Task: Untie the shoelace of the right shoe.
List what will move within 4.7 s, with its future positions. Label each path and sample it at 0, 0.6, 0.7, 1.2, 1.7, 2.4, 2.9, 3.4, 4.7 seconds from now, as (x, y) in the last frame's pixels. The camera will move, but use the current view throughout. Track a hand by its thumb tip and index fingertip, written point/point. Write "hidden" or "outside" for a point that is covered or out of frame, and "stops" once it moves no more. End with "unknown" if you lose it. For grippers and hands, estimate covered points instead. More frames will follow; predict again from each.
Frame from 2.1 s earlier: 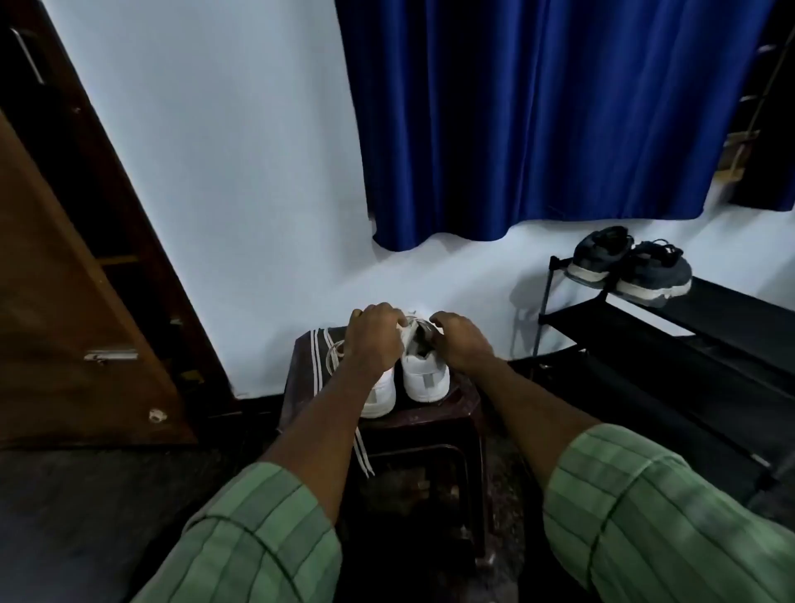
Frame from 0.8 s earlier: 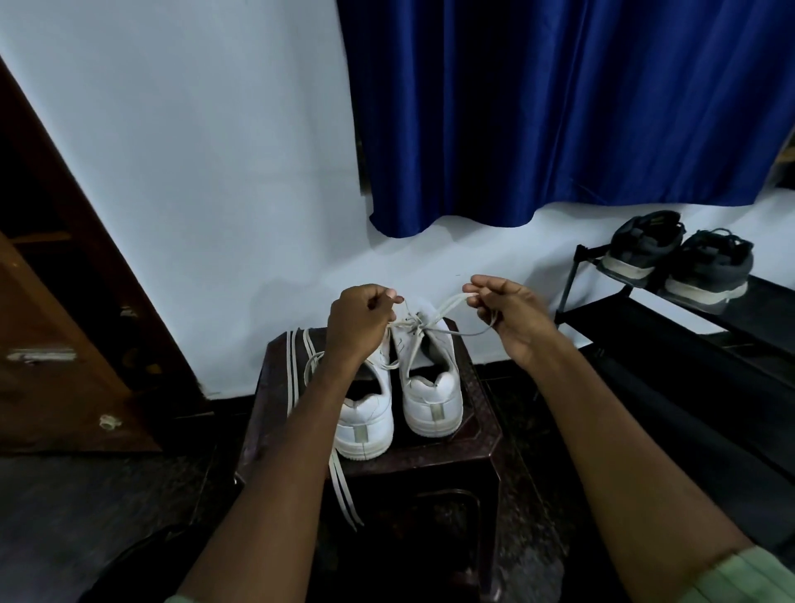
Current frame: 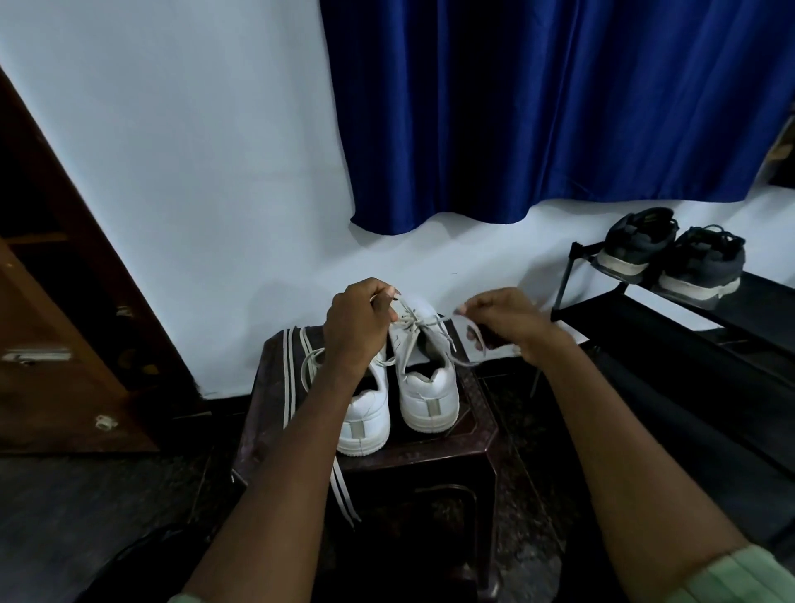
left hand: (385, 288)/(395, 297) (381, 292)/(391, 299) (386, 273)/(399, 291) (409, 312)/(386, 326) (379, 282)/(364, 290) (415, 325)/(414, 325) (398, 312)/(405, 332) (369, 262)/(369, 285) (360, 264)/(368, 282)
right hand: (461, 313)/(460, 321) (452, 280)/(445, 306) (462, 261)/(446, 286) (436, 342)/(474, 353) (430, 313)/(441, 315) (431, 320)/(430, 327) (418, 335)/(427, 331) (466, 256)/(481, 282) (434, 295)/(430, 304)

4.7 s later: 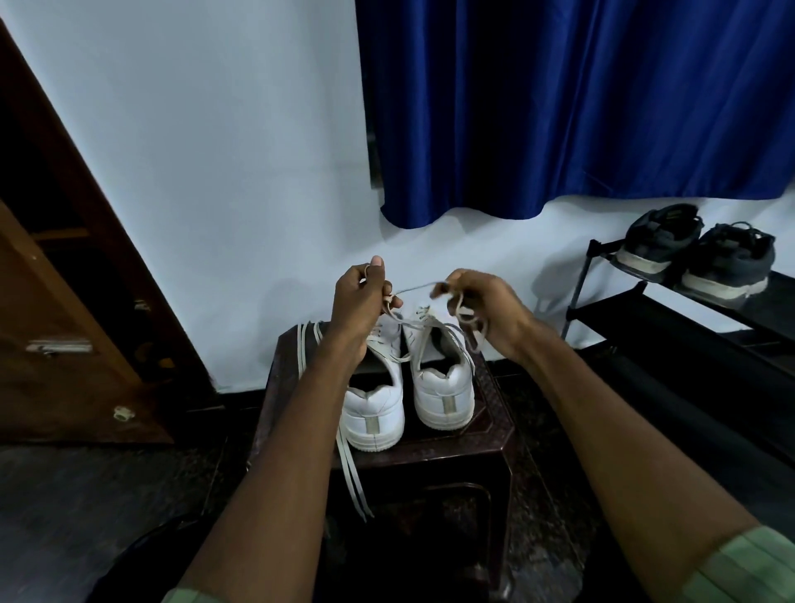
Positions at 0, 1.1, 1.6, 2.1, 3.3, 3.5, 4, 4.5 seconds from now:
left hand: (376, 259)/(383, 277) (382, 270)/(391, 276) (437, 319)/(408, 288) (431, 328)/(441, 321) (425, 273)/(417, 293) (444, 323)/(427, 304) (405, 266)/(419, 275) (424, 286)/(425, 303)
right hand: (451, 291)/(447, 299) (442, 338)/(445, 327) (447, 326)/(441, 327) (459, 338)/(447, 324) (458, 332)/(450, 326) stops

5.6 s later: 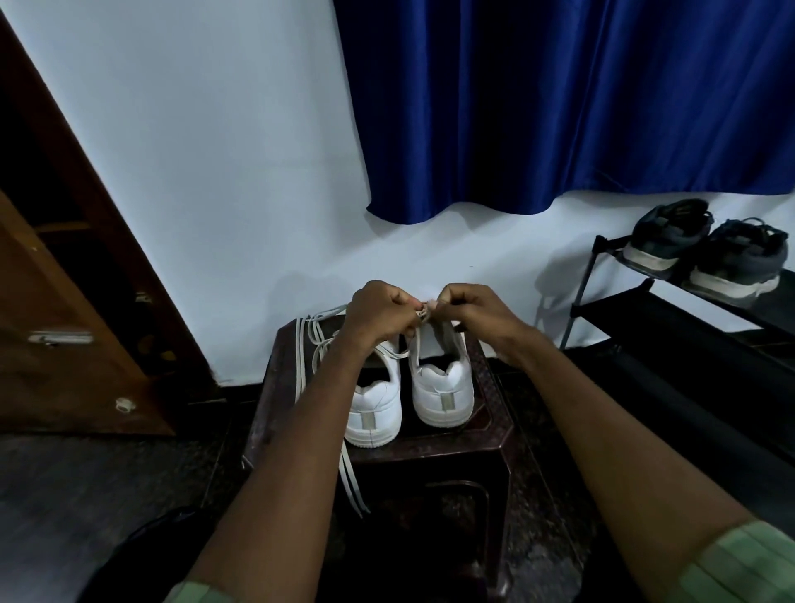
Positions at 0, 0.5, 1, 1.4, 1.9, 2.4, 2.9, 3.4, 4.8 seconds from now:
white shoelace: (424, 312) (437, 303) (422, 310) (422, 311) (429, 314) (432, 312) (429, 310) (417, 313) (421, 310)
right hand: (430, 306)/(442, 319) (462, 267)/(462, 271) (427, 316)/(430, 318) (424, 324)/(431, 322) (434, 291)/(450, 296) (460, 271)/(460, 280) (428, 310)/(444, 288) (434, 328)/(422, 320) (425, 316)/(428, 323)

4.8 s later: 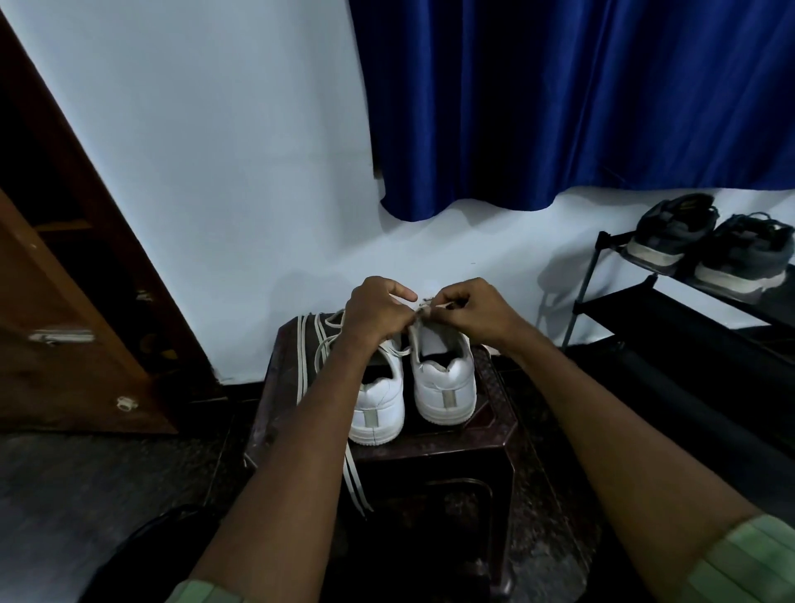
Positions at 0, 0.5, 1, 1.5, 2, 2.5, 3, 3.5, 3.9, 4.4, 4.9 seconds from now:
left hand: (420, 315)/(417, 303) (413, 318)/(417, 304) (415, 316)/(415, 302) (413, 316)/(417, 301) (411, 316)/(419, 302) (411, 316)/(417, 304) (425, 323)/(435, 312) (429, 279)/(429, 305) (419, 252)/(427, 276) (436, 311)/(426, 292) (395, 258)/(403, 267)
right hand: (427, 312)/(430, 319) (429, 312)/(425, 294) (426, 292)/(434, 294) (445, 291)/(436, 294) (437, 316)/(429, 318) (425, 321)/(426, 319) (445, 306)/(447, 299) (464, 320)/(438, 316) (458, 319)/(436, 313) stops

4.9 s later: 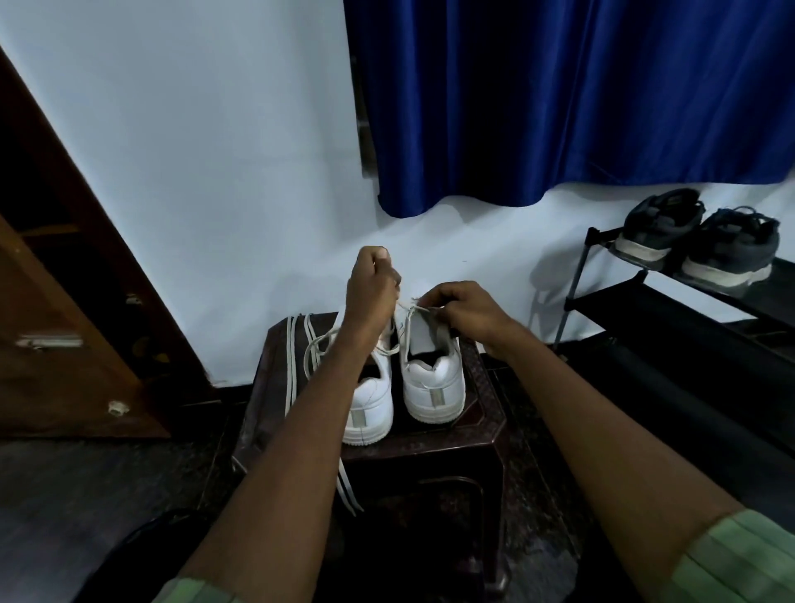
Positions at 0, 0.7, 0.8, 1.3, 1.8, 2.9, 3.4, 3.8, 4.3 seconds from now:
left hand: (381, 257)/(390, 266) (370, 253)/(382, 264) (374, 255)/(369, 269) (412, 322)/(420, 302) (421, 313)/(424, 302) (419, 287)/(401, 303) (402, 253)/(412, 275) (411, 296)/(404, 299) (388, 262)/(401, 261)
right hand: (446, 317)/(423, 310) (442, 315)/(428, 310) (439, 315)/(427, 310) (429, 315)/(425, 308) (450, 323)/(431, 310) (448, 315)/(427, 303) (439, 313)/(428, 304) (447, 315)/(430, 305) (446, 315)/(429, 304)

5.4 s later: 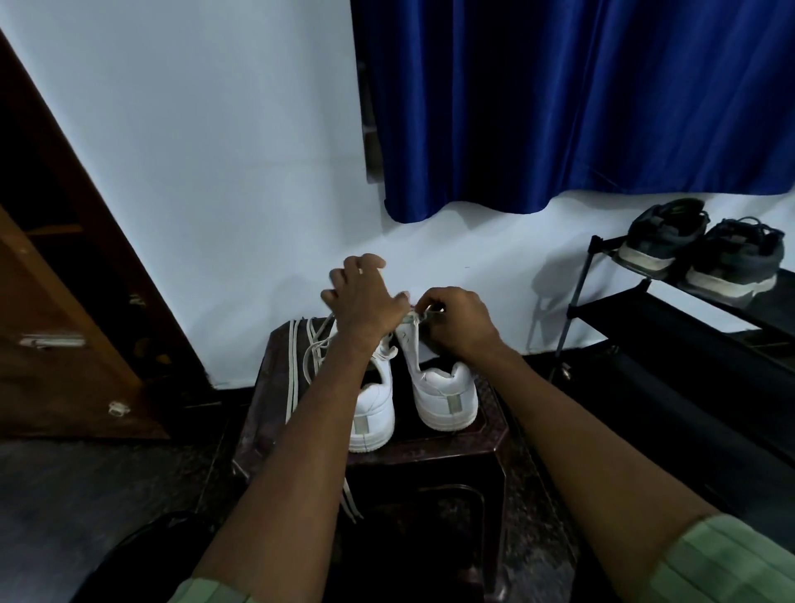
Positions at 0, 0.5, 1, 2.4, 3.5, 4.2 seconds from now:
left hand: (405, 292)/(385, 268) (402, 320)/(410, 310) (405, 321)/(403, 305) (402, 319)/(405, 303) (402, 319)/(406, 305) (412, 320)/(415, 310)
right hand: (430, 323)/(418, 318) (427, 312)/(425, 314) (421, 312)/(424, 310) (422, 312)/(420, 313) (421, 321)/(418, 317) (418, 301)/(431, 298)

